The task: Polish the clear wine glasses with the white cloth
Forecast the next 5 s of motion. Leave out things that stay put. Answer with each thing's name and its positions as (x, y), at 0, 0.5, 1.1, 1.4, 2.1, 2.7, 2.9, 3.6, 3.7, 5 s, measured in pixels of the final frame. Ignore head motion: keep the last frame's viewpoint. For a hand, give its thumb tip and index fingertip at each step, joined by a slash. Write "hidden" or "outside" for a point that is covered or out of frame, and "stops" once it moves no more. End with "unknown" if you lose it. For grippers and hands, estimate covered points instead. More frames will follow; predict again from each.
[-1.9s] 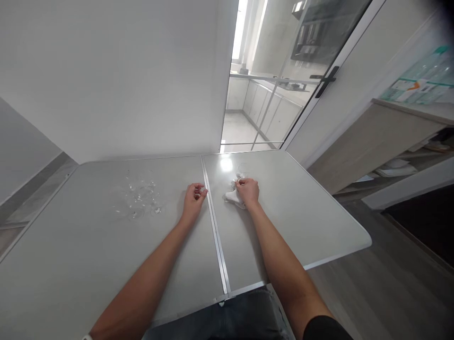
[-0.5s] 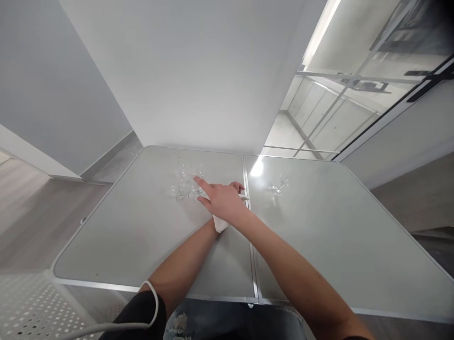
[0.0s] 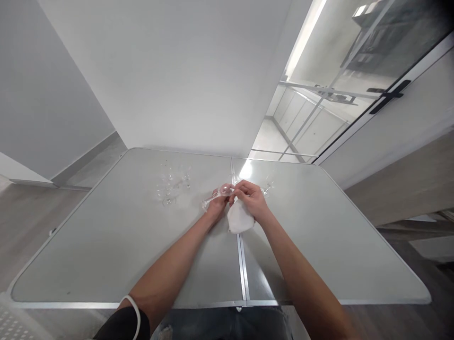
white cloth: (240, 217) (250, 217) (248, 191) (257, 178) (254, 190) (247, 196) (247, 192) (240, 196) stops
clear wine glass: (219, 195) (231, 201) (228, 190) (241, 194) (240, 196) (232, 191) (230, 188) (226, 190) stops
left hand: (232, 189)/(235, 192) (234, 192)/(244, 192) (233, 191)/(223, 175) (244, 201)/(244, 185) (242, 200)/(243, 187) (237, 191)/(231, 181) (232, 189)/(231, 184) (227, 185)/(227, 183) stops
right hand: (235, 191)/(236, 194) (250, 193)/(250, 195) (252, 189)/(258, 182) (263, 189)/(264, 187) (257, 192)/(255, 179) (256, 187)/(253, 179) (247, 197)/(250, 177) (260, 190)/(250, 176) (255, 193)/(253, 175) (268, 186)/(245, 178)

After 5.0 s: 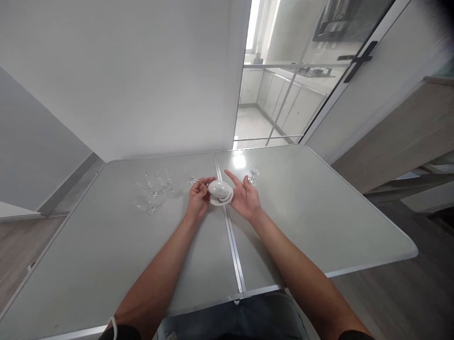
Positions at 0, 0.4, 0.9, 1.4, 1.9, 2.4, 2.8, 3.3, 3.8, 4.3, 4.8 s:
white cloth: (221, 193) (222, 188) (251, 180) (243, 180) (235, 191) (228, 185) (234, 195) (231, 192) (235, 192) (240, 190) (238, 194)
clear wine glass: (211, 187) (212, 187) (234, 189) (233, 187) (227, 186) (227, 182) (230, 190) (231, 186) (232, 189) (232, 191) (234, 193)
left hand: (206, 184)/(207, 181) (208, 183)/(210, 181) (216, 189)/(229, 190) (227, 197)/(231, 205) (217, 189)/(225, 193) (224, 194)/(223, 203) (229, 203)/(226, 211) (226, 199)/(223, 206) (230, 204)/(229, 211) (228, 201)/(230, 209) (232, 205)/(224, 213)
right hand: (246, 176)/(225, 172) (221, 196)/(218, 181) (246, 177)/(250, 171) (254, 173)/(248, 167) (249, 174)/(246, 176) (229, 186)/(237, 170) (245, 176)/(232, 174) (229, 187)/(234, 176) (232, 187)/(237, 177) (244, 179)/(237, 176) (239, 182)/(237, 184)

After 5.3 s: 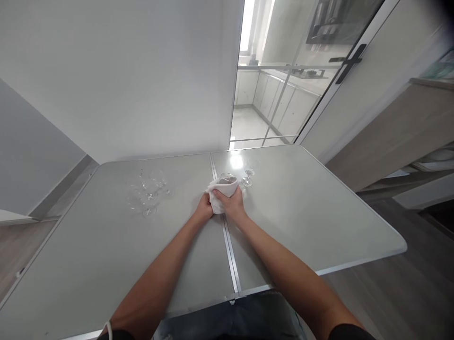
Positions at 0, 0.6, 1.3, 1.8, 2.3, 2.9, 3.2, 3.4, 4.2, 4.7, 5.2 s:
white cloth: (221, 195) (223, 196) (212, 207) (213, 211) (217, 200) (215, 207) (216, 204) (222, 210) (221, 211) (224, 190) (212, 195)
clear wine glass: (226, 182) (226, 180) (212, 188) (211, 189) (211, 188) (214, 188) (212, 187) (213, 190) (213, 190) (207, 187) (205, 184)
left hand: (224, 203)/(225, 199) (211, 194)/(214, 184) (206, 189)/(215, 182) (202, 193)/(214, 184) (211, 193)/(212, 180) (210, 188)/(217, 182) (209, 191)/(216, 182) (203, 193)/(218, 184) (203, 192)/(217, 184) (195, 184)/(204, 177) (199, 184)/(200, 176)
right hand: (215, 191)/(224, 182) (218, 190)/(218, 188) (208, 201)/(208, 203) (208, 206)/(208, 208) (216, 198)/(218, 195) (209, 199)/(209, 200) (213, 199)/(213, 198) (212, 206)/(212, 211) (211, 207)/(213, 211) (227, 185)/(225, 188) (212, 203)/(210, 195)

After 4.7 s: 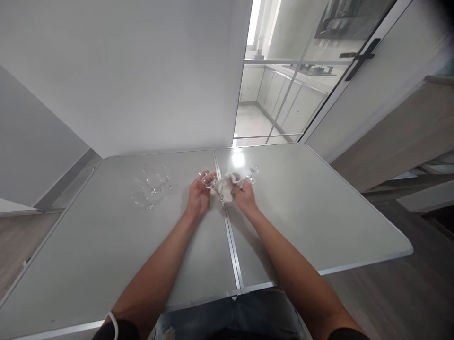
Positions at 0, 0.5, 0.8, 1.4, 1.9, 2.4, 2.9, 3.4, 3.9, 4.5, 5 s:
white cloth: (228, 187) (215, 192) (219, 188) (222, 187) (225, 185) (227, 187) (224, 179) (224, 183) stops
clear wine glass: (211, 183) (208, 180) (208, 181) (209, 181) (204, 178) (206, 185) (205, 186) stops
left hand: (199, 180)/(208, 172) (203, 180)/(204, 171) (203, 181)/(208, 172) (207, 182)/(209, 173) (201, 182)/(198, 171) (219, 185)/(215, 183) stops
right hand: (231, 181)/(228, 185) (215, 199)/(213, 191) (220, 192)/(218, 192) (222, 191)/(223, 190) (232, 178)/(230, 176) (231, 178)/(228, 178) (230, 179)/(228, 178) (230, 179)/(227, 178) (228, 181)/(225, 180) stops

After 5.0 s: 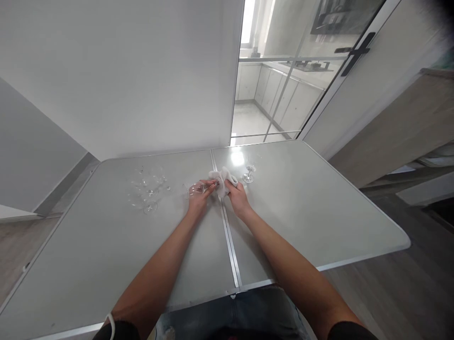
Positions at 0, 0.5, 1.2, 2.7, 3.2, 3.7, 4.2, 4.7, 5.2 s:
white cloth: (222, 182) (229, 193) (259, 174) (278, 203) (214, 202) (192, 189) (222, 206) (224, 192) (224, 181)
clear wine glass: (201, 189) (198, 182) (261, 170) stops
clear wine glass: (165, 180) (165, 180) (165, 180) (165, 180) (165, 180) (174, 180) (197, 184) (201, 184) (211, 185)
left hand: (215, 185)/(211, 184) (212, 181)/(211, 182) (220, 188)/(219, 179) (214, 184)/(219, 195) (188, 182)/(198, 188) (194, 180)/(199, 178) (193, 180)/(198, 174) (197, 182)/(201, 178) (214, 187)/(213, 179)
right hand: (226, 179)/(221, 181) (230, 187)/(224, 184) (254, 170)/(252, 166) (264, 181)/(273, 184) (193, 187)/(195, 179) (177, 177)/(181, 179) (222, 179)/(218, 174) (241, 172)/(234, 170) (239, 174)/(232, 169)

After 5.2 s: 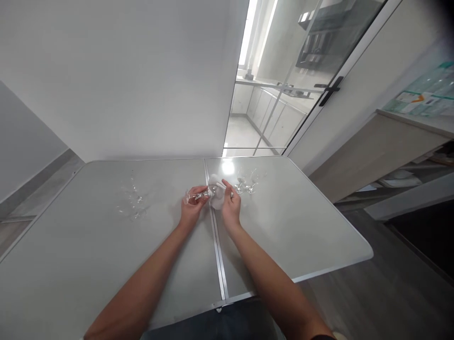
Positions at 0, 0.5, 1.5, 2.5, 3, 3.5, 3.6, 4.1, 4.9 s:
white cloth: (217, 192) (211, 195) (205, 196) (207, 194) (206, 200) (203, 199) (206, 202) (206, 195) (226, 187)
clear wine glass: (204, 195) (198, 193) (195, 191) (195, 190) (196, 193) (194, 192) (196, 194) (195, 192) (212, 200)
left hand: (208, 197)/(206, 189) (198, 191)/(201, 188) (193, 188)/(198, 187) (191, 187)/(198, 187) (193, 191)/(197, 190) (192, 188)/(198, 188) (192, 189)/(197, 188) (194, 188)/(200, 189) (205, 197)/(212, 194)
right hand: (232, 186)/(225, 180) (213, 198)/(217, 177) (203, 213)/(207, 183) (199, 214)/(193, 194) (226, 188)/(214, 181) (220, 192)/(212, 180) (227, 187)/(212, 182) (205, 211)/(199, 189) (228, 188)/(230, 179)

